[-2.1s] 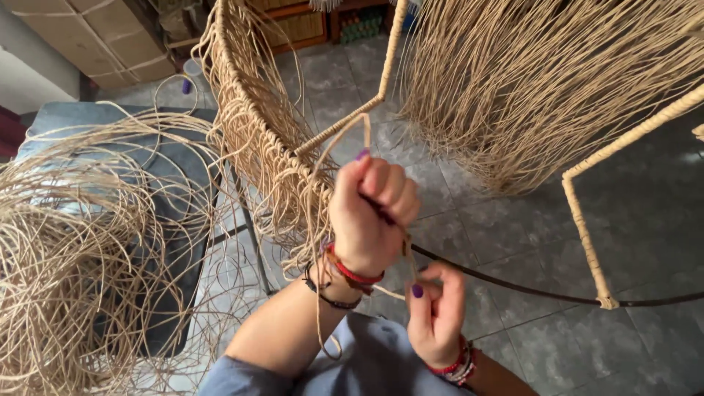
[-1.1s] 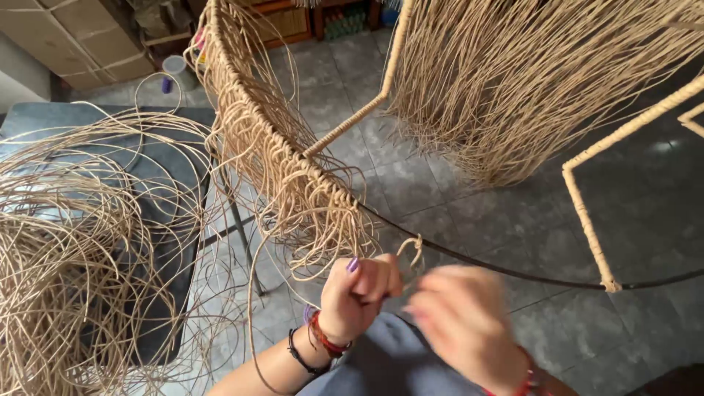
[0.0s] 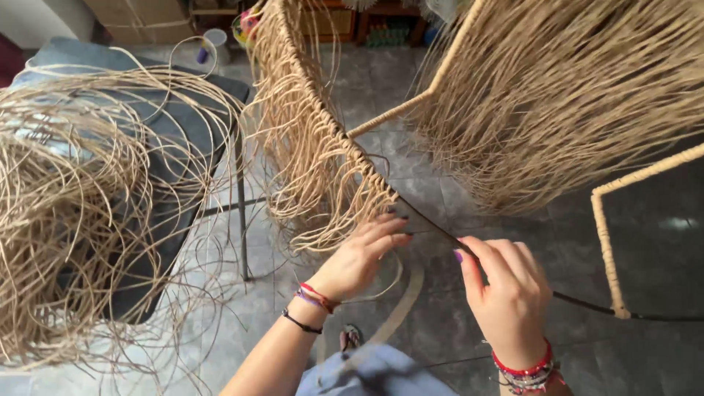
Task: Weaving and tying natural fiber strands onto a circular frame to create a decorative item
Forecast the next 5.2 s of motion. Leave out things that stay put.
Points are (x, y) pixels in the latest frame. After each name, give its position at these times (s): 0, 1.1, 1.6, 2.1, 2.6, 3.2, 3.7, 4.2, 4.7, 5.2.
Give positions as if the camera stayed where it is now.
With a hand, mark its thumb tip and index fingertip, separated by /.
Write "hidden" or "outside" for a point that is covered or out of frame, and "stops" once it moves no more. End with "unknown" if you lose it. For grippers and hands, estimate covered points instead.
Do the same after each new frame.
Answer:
tan fiber strand: hidden hidden hidden outside outside outside outside (10, 249) (15, 226) (38, 235)
left hand: (381, 247)/(409, 239) outside outside outside outside outside outside (38, 282)/(53, 287) (17, 255)/(45, 250) outside
right hand: (464, 250)/(462, 241) (35, 369)/(7, 355) (60, 268)/(45, 254) (7, 208)/outside (38, 231)/(25, 226) (39, 234)/(26, 235) (111, 247)/(121, 255) outside (54, 248)/(26, 244) (86, 236)/(72, 237)

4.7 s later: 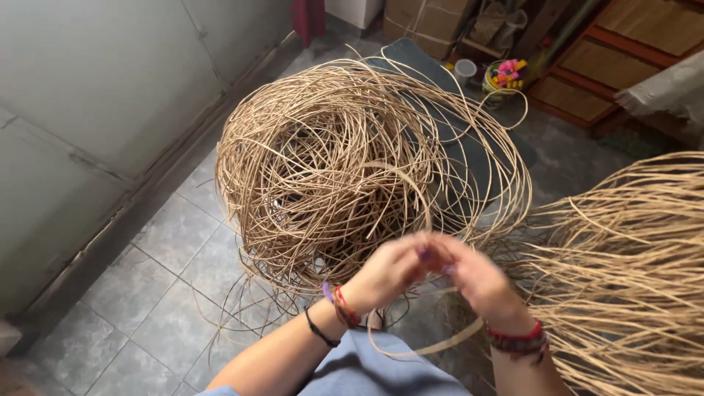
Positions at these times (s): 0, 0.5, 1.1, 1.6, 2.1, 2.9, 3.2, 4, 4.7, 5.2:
tan fiber strand: (427, 225) (419, 232) (408, 227) (471, 171) (434, 211) (448, 325) (479, 378) outside outside outside
left hand: (421, 252)/(438, 258) (376, 200)/(399, 190) (393, 155)/(413, 160) (403, 206)/(426, 190) (433, 239)/(437, 257) (445, 339)/(473, 343) outside outside outside outside
right hand: (446, 263)/(420, 241) (441, 251)/(427, 243) (436, 272)/(436, 281) (472, 196)/(449, 196) (458, 247)/(442, 220) (448, 386)/outside outside outside outside outside

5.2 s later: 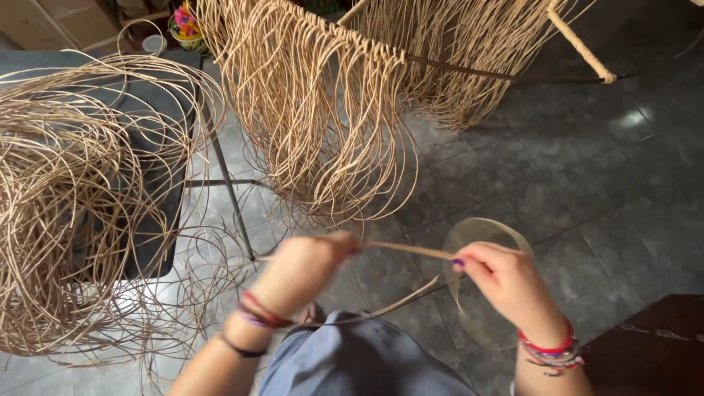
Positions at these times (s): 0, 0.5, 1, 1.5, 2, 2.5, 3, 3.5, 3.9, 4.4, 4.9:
tan fiber strand: (412, 250) (399, 228) (398, 209) (416, 176) (467, 137) (443, 99) (451, 113) (437, 46) (479, 84) (446, 96) (445, 101)
left hand: (339, 255)/(350, 250) (338, 226)/(342, 226) (366, 211)/(373, 207) (355, 160)/(363, 159) (432, 158)/(425, 115) (438, 121)/(432, 72) (465, 166)/(458, 173) (469, 74)/(457, 59) (463, 104)/(451, 103) (434, 73)/(437, 42) (433, 92)/(448, 72)
right hand: (465, 258)/(459, 266) (434, 238)/(434, 243) (427, 216)/(421, 222) (468, 197)/(460, 200) (532, 108)/(513, 108) (461, 61)/(455, 62) (473, 133)/(455, 118) (475, 122)/(475, 111) (470, 131)/(456, 137) (453, 127)/(443, 135) (455, 123)/(442, 134)

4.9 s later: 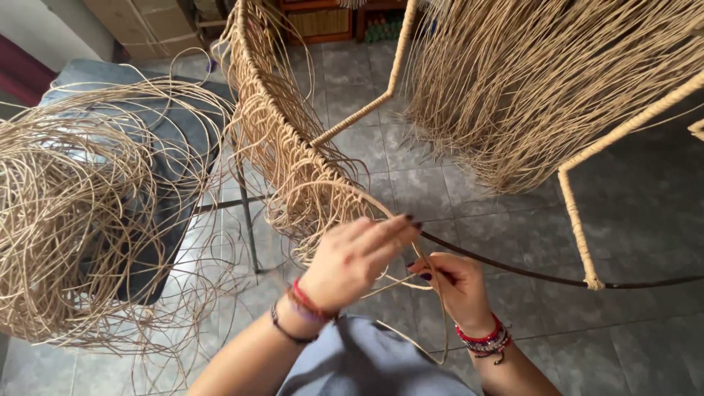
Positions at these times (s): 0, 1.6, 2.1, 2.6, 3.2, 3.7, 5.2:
tan fiber strand: (416, 247) (358, 195) (323, 125) (376, 246) (367, 257) (327, 222) hidden
left hand: (396, 246)/(418, 229) (354, 205)/(347, 243) (330, 131)/(334, 178) (314, 273)/(324, 300) (330, 263)/(318, 289) (277, 223)/(276, 250) (102, 292)/(101, 261)
right hand: (425, 269)/(413, 270) (387, 285)/(395, 283) (389, 289)/(385, 266) (377, 303)/(374, 306) (396, 250)/(400, 246) (396, 238)/(401, 237) (160, 298)/(143, 266)

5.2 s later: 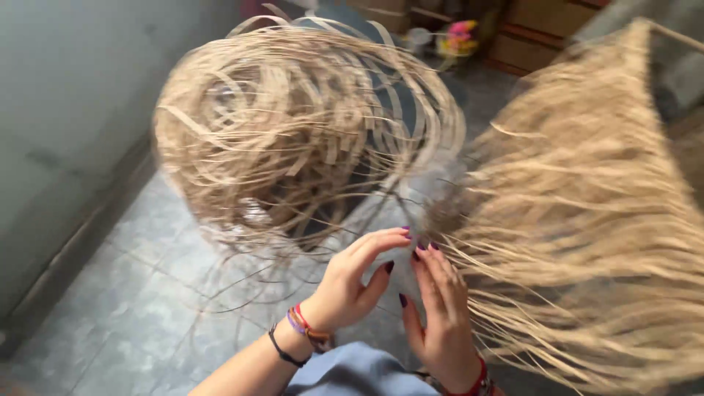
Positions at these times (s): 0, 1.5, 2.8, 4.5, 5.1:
tan fiber strand: hidden (291, 110) (295, 105) (319, 113) (328, 157)
left hand: (381, 272)/(409, 246) (242, 120)/(252, 102) (294, 98)/(313, 104) (286, 87)/(312, 91) (297, 117)/(308, 137)
right hand: (410, 301)/(416, 264) (332, 107)/(320, 105) (306, 128)/(297, 113) (349, 130)/(339, 128) (349, 154)/(345, 151)

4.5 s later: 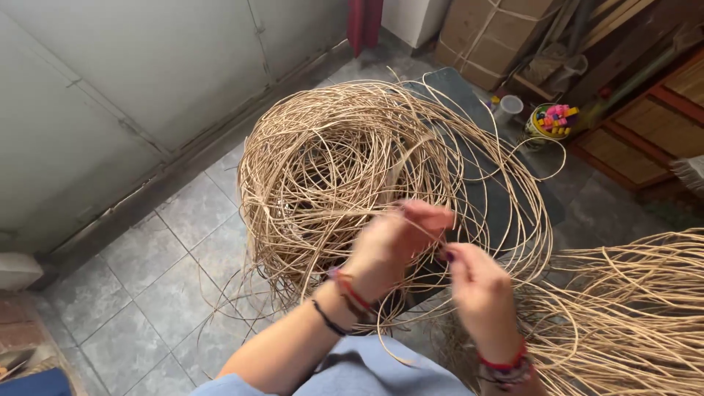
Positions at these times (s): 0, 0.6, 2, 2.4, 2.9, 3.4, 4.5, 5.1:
tan fiber strand: (431, 236) (426, 286) outside outside outside outside outside outside
left hand: (410, 209)/(433, 217) (409, 238)/(414, 263) outside outside outside outside outside outside
right hand: (455, 260)/(444, 252) (448, 287)/(442, 277) outside outside outside outside outside outside

